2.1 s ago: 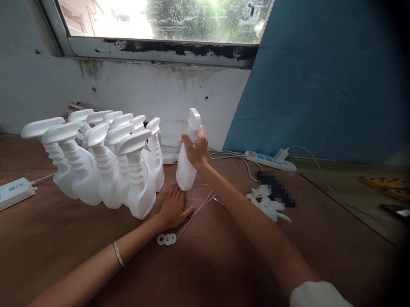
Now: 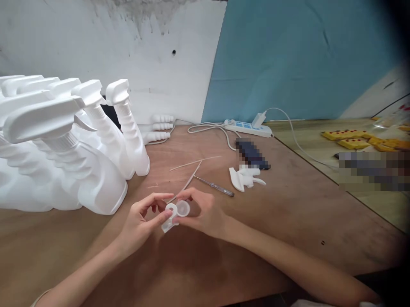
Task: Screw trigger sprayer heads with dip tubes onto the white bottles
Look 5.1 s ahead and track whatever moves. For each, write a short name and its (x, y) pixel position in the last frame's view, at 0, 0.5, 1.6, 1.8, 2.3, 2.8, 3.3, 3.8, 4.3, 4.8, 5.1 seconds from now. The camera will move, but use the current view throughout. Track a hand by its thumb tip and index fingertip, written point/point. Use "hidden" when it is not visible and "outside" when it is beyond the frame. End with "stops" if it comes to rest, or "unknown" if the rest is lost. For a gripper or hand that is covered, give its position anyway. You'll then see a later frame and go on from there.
white trigger sprayer head: (177, 214) (175, 221) (172, 222) (171, 222) (170, 225) (173, 222) (170, 226) (169, 224) (165, 220) (158, 212) (158, 213)
white ring gasket: (171, 210) (179, 219) (175, 220) (175, 220) (175, 222) (175, 219) hidden hidden hidden hidden hidden
white plastic bottle: (156, 136) (156, 136) (156, 136) (156, 136) (156, 136) (156, 136) (156, 136) (156, 136) (150, 137) (169, 154) (171, 159)
thin translucent dip tube: (186, 185) (186, 185) (186, 185) (186, 185) (186, 185) (186, 185) (186, 185) (186, 185) (186, 185) (186, 185) (178, 192)
left hand: (171, 210)/(172, 198) (178, 226)/(174, 216) (172, 232)/(178, 222) (172, 232)/(180, 222) (173, 234)/(177, 227) (173, 230)/(176, 217) (174, 237)/(176, 225) (165, 232)/(173, 216) (166, 224)/(169, 213) (158, 216)/(162, 207) (159, 217)/(166, 209)
right hand: (173, 221)/(177, 201) (172, 232)/(177, 214) (175, 229)/(175, 223) (176, 229)/(175, 224) (176, 229)/(175, 226) (175, 232)/(179, 212) (181, 240)/(176, 217) (170, 141)/(165, 135) (163, 141)/(162, 134) (193, 167)/(193, 156) (191, 186)/(181, 181)

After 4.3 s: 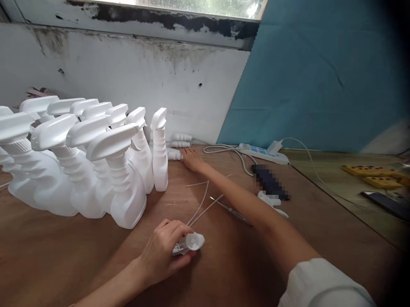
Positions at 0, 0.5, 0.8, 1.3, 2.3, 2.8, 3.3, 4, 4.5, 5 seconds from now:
white trigger sprayer head: (190, 244) (184, 235) (184, 235) (192, 241) (192, 246) (190, 247) (188, 249) (184, 244) (190, 269) (188, 265)
white plastic bottle: (172, 154) (191, 174) (196, 181) (196, 181) (196, 181) (196, 181) (196, 181) (191, 179) (284, 106) (270, 118)
thin translucent dip tube: (205, 211) (205, 211) (200, 215) (221, 180) (252, 197) (272, 229) (278, 299) (198, 176) (208, 200) (207, 203)
left hand: (190, 249)/(194, 237) (183, 239)/(189, 230) (184, 240)/(192, 232) (191, 245)/(201, 236) (193, 250)/(197, 242) (194, 250)/(195, 236) (193, 251)/(194, 242) (191, 235)/(189, 225) (198, 258)/(198, 248) (196, 258)/(196, 246)
right hand: (182, 159)/(181, 152) (212, 188)/(212, 177) (212, 209)/(202, 203) (223, 201)/(223, 202) (211, 228)/(210, 223) (197, 240)/(198, 242) (200, 242)/(199, 248) (201, 191)/(206, 170) (267, 120)/(241, 122) (259, 127)/(239, 132)

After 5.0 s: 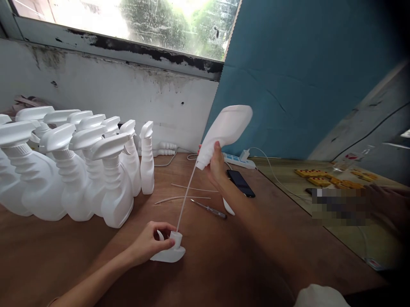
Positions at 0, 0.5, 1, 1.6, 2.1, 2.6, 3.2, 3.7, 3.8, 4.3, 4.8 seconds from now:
white trigger sprayer head: (170, 251) (170, 251) (160, 218) (154, 225) (154, 228) (152, 228) (152, 224) (150, 216) (151, 215) (152, 217) (153, 219)
white plastic bottle: (225, 132) (237, 127) (229, 193) (216, 207) (216, 208) (209, 198) (205, 197) (203, 195) (204, 195) (202, 196) (203, 199)
left hand: (176, 242)/(177, 236) (177, 243)/(178, 236) (168, 215)/(161, 201) (158, 206)/(157, 210) (167, 215)/(159, 208) (166, 213)/(157, 201) (163, 211)/(157, 200) (160, 209)/(156, 204) (162, 210)/(158, 205) (164, 210)/(160, 206) (168, 213)/(160, 206)
right hand: (220, 138)/(209, 142) (225, 135)/(215, 137) (197, 203)/(196, 186) (189, 214)/(183, 199) (188, 220)/(180, 205) (221, 204)/(231, 177) (221, 197)/(225, 191) (219, 200)/(224, 188) (220, 199)/(223, 188) (230, 198)/(221, 192) (229, 192)/(233, 198)

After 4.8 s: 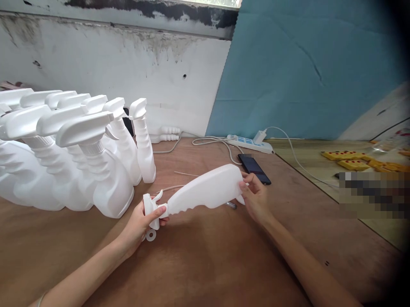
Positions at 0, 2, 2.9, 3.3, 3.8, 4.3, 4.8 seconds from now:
white trigger sprayer head: (152, 211) (194, 263) (189, 143) (130, 139) (113, 138) (117, 137) (117, 137)
white plastic bottle: (208, 189) (216, 215) (175, 199) (141, 197) (137, 202) (137, 189) (137, 189)
white ring gasket: (151, 235) (151, 235) (151, 235) (151, 235) (158, 238) (177, 230) (180, 219)
left hand: (166, 205)/(160, 196) (184, 250)/(185, 248) (153, 260)/(160, 247) (139, 245)/(146, 232) (157, 239)/(159, 240) (182, 221)/(181, 225) (182, 218)/(185, 216)

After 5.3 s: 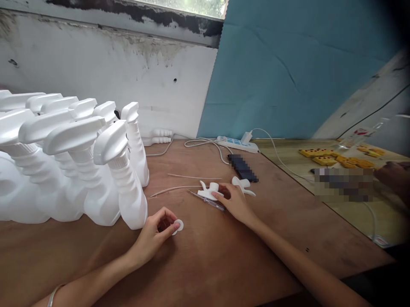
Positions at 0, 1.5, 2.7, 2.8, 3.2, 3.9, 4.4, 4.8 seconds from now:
white trigger sprayer head: (209, 193) (177, 232) (179, 236) (178, 236) (183, 235) (179, 232) (177, 235) (177, 237)
white ring gasket: (179, 225) (181, 225) (182, 234) (181, 233) hidden hidden hidden hidden
thin translucent dip tube: (177, 188) (177, 188) (177, 188) (177, 188) (177, 188) (211, 179) (205, 176) (201, 180)
left hand: (180, 222)/(176, 225) (182, 233)/(181, 230) (182, 240)/(183, 234) (182, 240)/(183, 233) (181, 240)/(184, 234) (179, 236)/(182, 230) (179, 236)/(183, 229) (180, 237)/(183, 233)
right hand: (215, 193)/(217, 187) (182, 239)/(183, 227) (185, 244)/(186, 238) (185, 248)/(186, 236) (206, 187)/(203, 185) (188, 214)/(191, 211) (184, 223)/(184, 223) (186, 225)/(184, 231)

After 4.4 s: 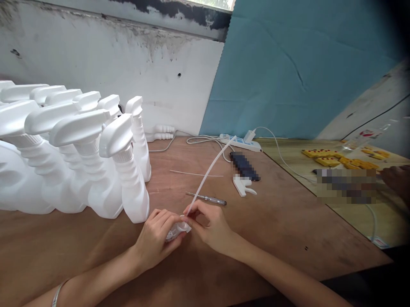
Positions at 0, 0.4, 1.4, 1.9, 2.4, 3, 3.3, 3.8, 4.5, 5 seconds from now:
white trigger sprayer head: (178, 229) (178, 231) (183, 224) (183, 226) (182, 228) (183, 230) (183, 230) (171, 226) stops
thin translucent dip tube: (208, 172) (204, 176) (209, 191) (199, 184) (190, 178) (192, 183) (194, 182) hidden hidden hidden
white plastic bottle: (161, 136) (161, 136) (153, 130) (153, 127) (173, 117) hidden hidden (229, 169) (236, 177) (243, 180)
right hand: (186, 218)/(186, 218) (188, 219)/(186, 226) (166, 135)/(163, 125) (167, 132)/(168, 127) unknown

